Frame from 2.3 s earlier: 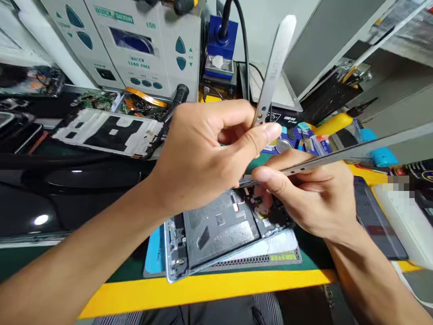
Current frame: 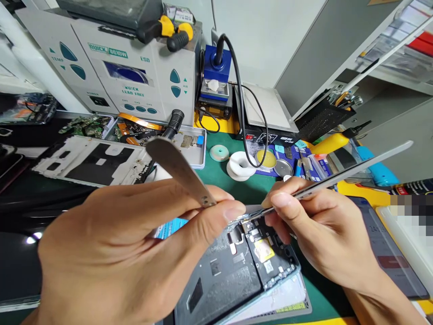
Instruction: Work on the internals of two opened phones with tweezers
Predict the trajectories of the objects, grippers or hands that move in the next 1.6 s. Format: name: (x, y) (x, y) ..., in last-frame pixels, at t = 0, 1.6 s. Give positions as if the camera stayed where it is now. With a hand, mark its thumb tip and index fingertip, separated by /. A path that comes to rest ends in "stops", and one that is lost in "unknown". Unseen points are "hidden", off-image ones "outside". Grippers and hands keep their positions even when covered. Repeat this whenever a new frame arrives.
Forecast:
left hand: (264, 236)/(255, 204) (221, 212)/(231, 217)
right hand: (270, 193)/(285, 241) (268, 190)/(283, 232)

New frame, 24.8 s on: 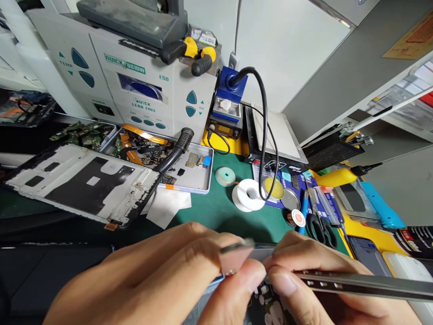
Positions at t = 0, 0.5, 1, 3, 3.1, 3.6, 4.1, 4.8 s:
silver metal tweezers: (233, 259) (202, 247) (153, 227) hidden hidden hidden hidden hidden
opened light blue phone frame: (259, 305) (259, 305) (259, 305) (276, 258) (316, 230) (260, 222) (262, 251) (267, 257)

